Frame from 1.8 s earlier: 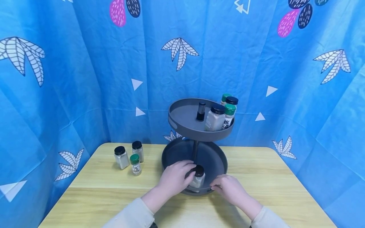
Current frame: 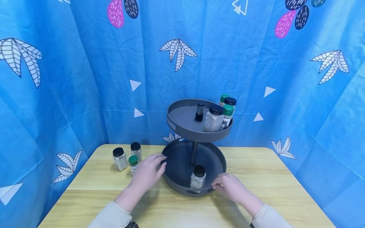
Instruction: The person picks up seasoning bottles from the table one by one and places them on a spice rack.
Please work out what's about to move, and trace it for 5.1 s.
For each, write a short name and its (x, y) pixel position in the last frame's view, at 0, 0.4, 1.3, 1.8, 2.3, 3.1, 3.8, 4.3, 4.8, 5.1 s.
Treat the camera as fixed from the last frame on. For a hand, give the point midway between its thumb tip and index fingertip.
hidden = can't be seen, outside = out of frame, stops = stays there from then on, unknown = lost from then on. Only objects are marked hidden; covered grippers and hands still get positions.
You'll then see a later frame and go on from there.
small seasoning bottle with green cap: (133, 165) (133, 165) (133, 165) (135, 165) (136, 165) (135, 166) (136, 166) (138, 169) (141, 168) (144, 167)
left hand: (163, 160) (153, 157) (139, 155) (136, 156) (136, 158) (135, 159) (135, 159) (137, 160) (139, 160) (142, 159)

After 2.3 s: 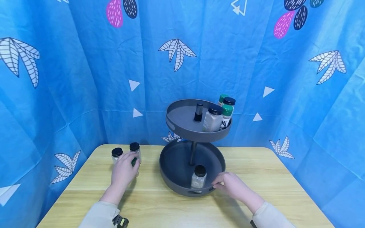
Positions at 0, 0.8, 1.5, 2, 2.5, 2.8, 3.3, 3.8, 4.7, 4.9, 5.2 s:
small seasoning bottle with green cap: (135, 165) (134, 166) (135, 166) (137, 169) (140, 168) (143, 168) (148, 167) (151, 166) (165, 168) (168, 168) (174, 169)
left hand: (135, 158) (134, 159) (134, 159) (136, 160) (138, 160) (141, 159) (145, 158) (150, 157) (163, 157) (166, 158) (172, 159)

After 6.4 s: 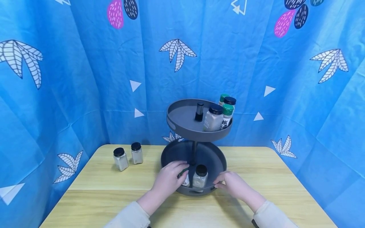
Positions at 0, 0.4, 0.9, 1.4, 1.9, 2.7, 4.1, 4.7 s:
left hand: (186, 170) (189, 173) (190, 176) (191, 177) (191, 177) (190, 177) (164, 162) (153, 156)

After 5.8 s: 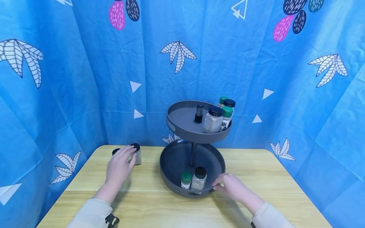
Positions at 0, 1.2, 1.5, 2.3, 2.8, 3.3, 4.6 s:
black-lidded jar of white seasoning: (115, 153) (115, 153) (122, 159) (122, 159) (121, 160) (122, 160) (121, 165)
left hand: (132, 152) (121, 152) (120, 151) (120, 150) (120, 151) (119, 151) (120, 155)

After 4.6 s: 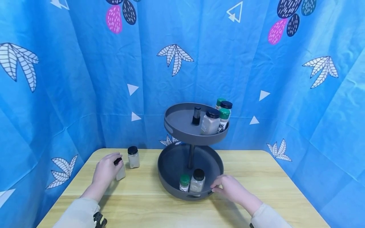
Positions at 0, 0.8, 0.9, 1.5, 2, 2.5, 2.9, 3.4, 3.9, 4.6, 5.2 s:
black-lidded jar of white seasoning: (119, 169) (126, 170) (128, 170) (136, 171) (143, 171) (150, 172) (158, 173) (164, 173) (169, 173) (173, 174) (175, 178)
left hand: (118, 158) (126, 160) (127, 160) (135, 161) (143, 162) (151, 162) (158, 164) (166, 164) (172, 165) (176, 166) (178, 172)

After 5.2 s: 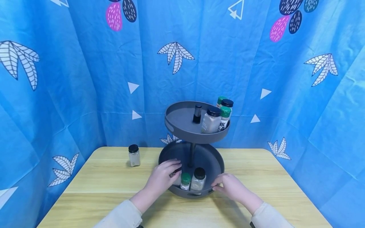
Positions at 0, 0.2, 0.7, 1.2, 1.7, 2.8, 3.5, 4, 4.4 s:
left hand: (179, 170) (179, 171) (180, 173) (179, 174) (178, 174) (171, 172) (164, 169) (155, 161) (147, 155)

